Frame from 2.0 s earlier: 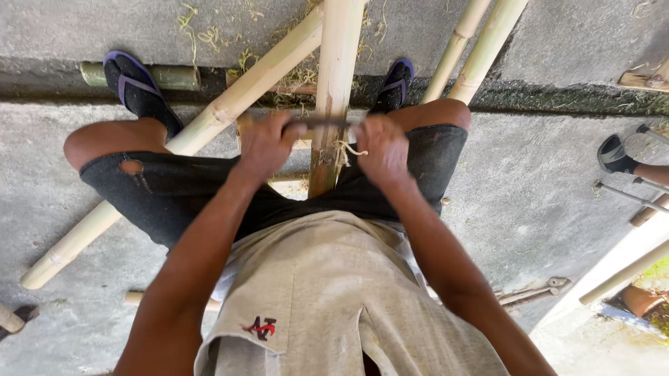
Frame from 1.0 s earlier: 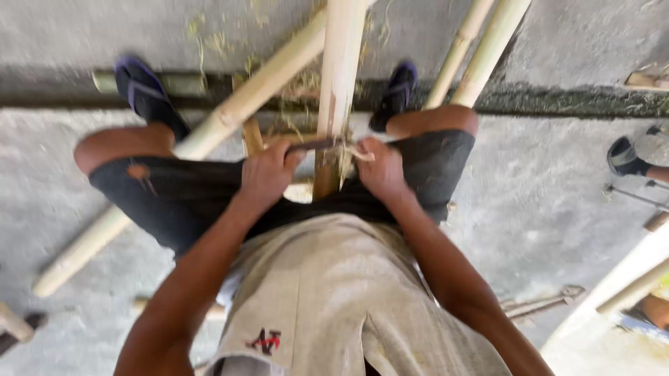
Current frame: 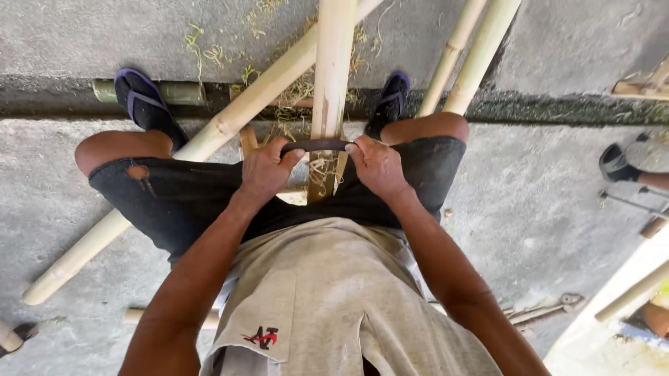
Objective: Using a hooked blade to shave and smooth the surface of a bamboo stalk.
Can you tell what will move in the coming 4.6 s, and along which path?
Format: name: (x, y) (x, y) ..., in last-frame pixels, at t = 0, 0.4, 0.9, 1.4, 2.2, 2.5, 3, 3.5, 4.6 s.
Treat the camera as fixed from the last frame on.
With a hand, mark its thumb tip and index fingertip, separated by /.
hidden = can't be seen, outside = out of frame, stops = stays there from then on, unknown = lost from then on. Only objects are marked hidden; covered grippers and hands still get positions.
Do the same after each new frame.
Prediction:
curved hooked blade: (317, 145) (331, 66) (317, 156) (317, 99) (315, 100) (316, 84) (315, 100) (313, 83) (311, 136)
left hand: (301, 147)/(288, 149) (314, 71)/(301, 78) (301, 160)/(290, 157) (302, 101)/(292, 110) (299, 104)/(294, 109) (302, 85)/(297, 92) (301, 104)/(291, 107) (300, 85)/(292, 95) (293, 138)/(288, 140)
right hand: (348, 144)/(358, 146) (368, 69)/(377, 70) (347, 157)/(357, 161) (351, 103)/(364, 109) (347, 99)/(358, 104) (347, 91)/(361, 100) (346, 104)/(360, 110) (347, 90)/(359, 96) (335, 141)/(347, 147)

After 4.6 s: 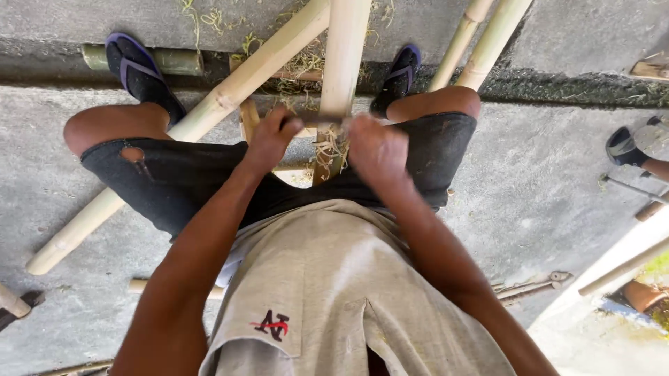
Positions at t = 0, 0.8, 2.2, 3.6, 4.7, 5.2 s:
curved hooked blade: (318, 119) (324, 58) (311, 141) (325, 121) (329, 120) (327, 136)
left hand: (299, 121)/(293, 122) (298, 61)/(293, 68) (293, 143)/(292, 142) (305, 136)/(290, 146) (310, 134)/(298, 142) (310, 149)/(295, 152)
right hand: (343, 125)/(356, 131) (363, 61)/(371, 66) (342, 144)/(351, 148) (351, 115)/(352, 116) (351, 107)/(350, 101) (347, 135)/(352, 129)

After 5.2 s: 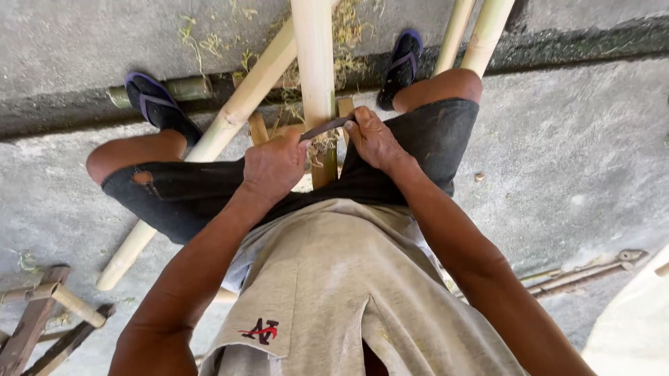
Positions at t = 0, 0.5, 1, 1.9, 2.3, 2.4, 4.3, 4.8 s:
curved hooked blade: (326, 126) (326, 132) (315, 117) (319, 86) (329, 78) (333, 88) hidden hidden
thick partly shaved bamboo stalk: (317, 78) (317, 78) (317, 78) (317, 78) (304, 101) (305, 109) (274, 127) (254, 109)
left hand: (308, 141)/(294, 146) (306, 144)/(292, 140) (297, 130)/(283, 137) (289, 110)/(274, 113) (325, 119)/(288, 82) (326, 123)/(289, 85) unknown
right hand: (348, 123)/(354, 117) (349, 126)/(353, 123) (344, 113)/(352, 109) (321, 177)/(365, 135) (297, 199)/(329, 166) (295, 196)/(332, 168) (270, 142)/(293, 118) (248, 148)/(265, 129)

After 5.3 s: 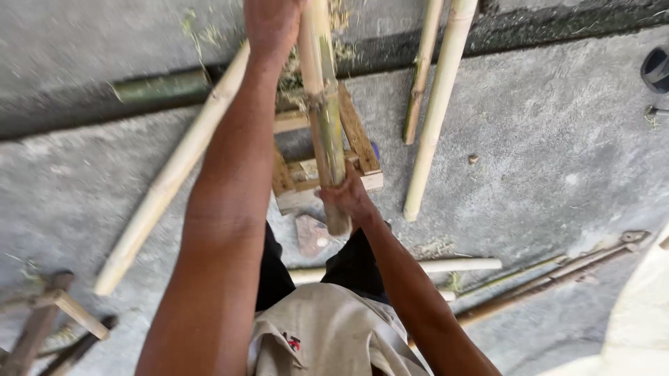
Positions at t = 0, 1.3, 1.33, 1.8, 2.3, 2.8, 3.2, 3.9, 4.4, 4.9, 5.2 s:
curved hooked blade: hidden (322, 6) (324, 1) outside outside outside outside outside outside (364, 39) (371, 44)
thick partly shaved bamboo stalk: (321, 89) (364, 82) (364, 80) (357, 40) (365, 47) (367, 82) (361, 85) (360, 88) (361, 91) stops
left hand: outside (283, 50)/(285, 61) (287, 42)/(287, 54) outside/(290, 6) (266, 10)/(270, 36) outside outside (321, 2)/(308, 19) outside/(306, 2) (324, 47)/(312, 63) (329, 48)/(316, 61)
right hand: (314, 192)/(333, 163) (370, 197)/(379, 158) (369, 198)/(379, 159) (359, 225)/(360, 182) (360, 207)/(357, 163) (366, 252)/(368, 200) (361, 250)/(367, 199) (365, 253)/(368, 201) stops

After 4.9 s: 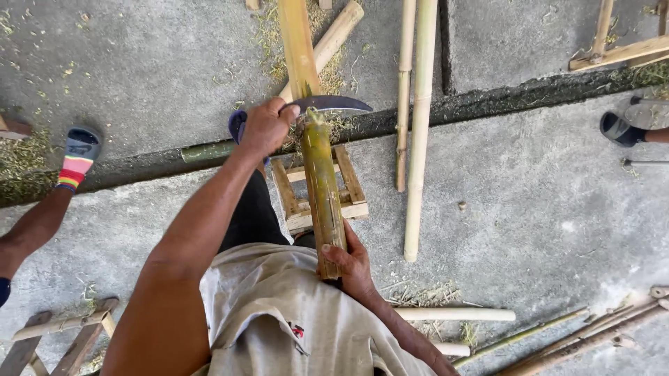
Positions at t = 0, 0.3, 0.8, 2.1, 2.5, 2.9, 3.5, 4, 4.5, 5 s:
curved hooked blade: (325, 102) (329, 104) (322, 85) (327, 87) (320, 66) (330, 106) (300, 72) (316, 80) (321, 89) (311, 88)
thick partly shaved bamboo stalk: (314, 125) (315, 127) (314, 129) (316, 135) (318, 135) (322, 135) (323, 123) (331, 124) (330, 126) (313, 130)
left hand: (297, 108)/(291, 120) (299, 107)/(292, 117) (293, 92)/(288, 103) (294, 92)/(291, 105) (288, 78)/(289, 91) (300, 106)/(296, 117) (277, 92)/(278, 103) (283, 92)/(283, 103) (280, 98)/(283, 107) (289, 102)/(290, 110)
right hand: (328, 249)/(337, 216) (329, 252)/(339, 217) (329, 254)/(338, 219) (333, 255)/(341, 222) (333, 257)/(342, 224) (339, 245)/(347, 214) (337, 236)/(345, 206) (347, 241)/(349, 211) (349, 243)/(352, 213) (318, 253)/(336, 222)

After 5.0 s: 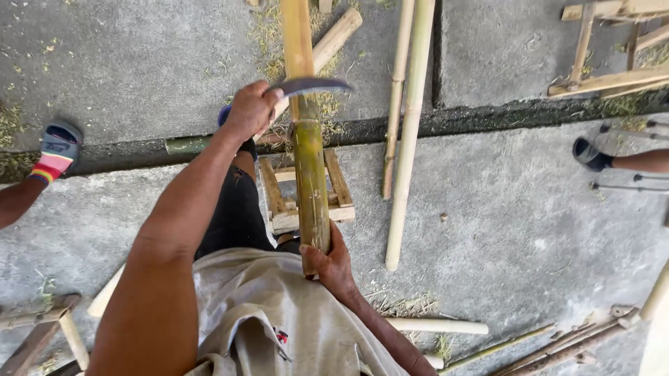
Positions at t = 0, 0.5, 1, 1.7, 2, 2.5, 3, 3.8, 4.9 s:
curved hooked blade: (306, 85) (316, 64) (319, 72) (318, 87) (319, 81) (320, 92) (332, 119) (319, 80) (331, 120)
thick partly shaved bamboo stalk: (306, 125) (305, 130) (307, 135) (312, 139) stops
left hand: (284, 96)/(284, 105) (287, 70)/(284, 83) (286, 69)/(286, 78) (292, 96)/(286, 106) (294, 97)/(292, 106) (287, 91)/(286, 102) (301, 123)/(298, 130) (291, 88)/(286, 99) (301, 125)/(294, 137)
right hand: (306, 248)/(324, 218) (308, 251)/(328, 220) (312, 256)/(326, 225) (314, 257)/(330, 226) (315, 252)/(328, 222) (318, 251)/(329, 220) (318, 253)/(328, 225) (319, 261)/(331, 231) (320, 261)/(330, 232)

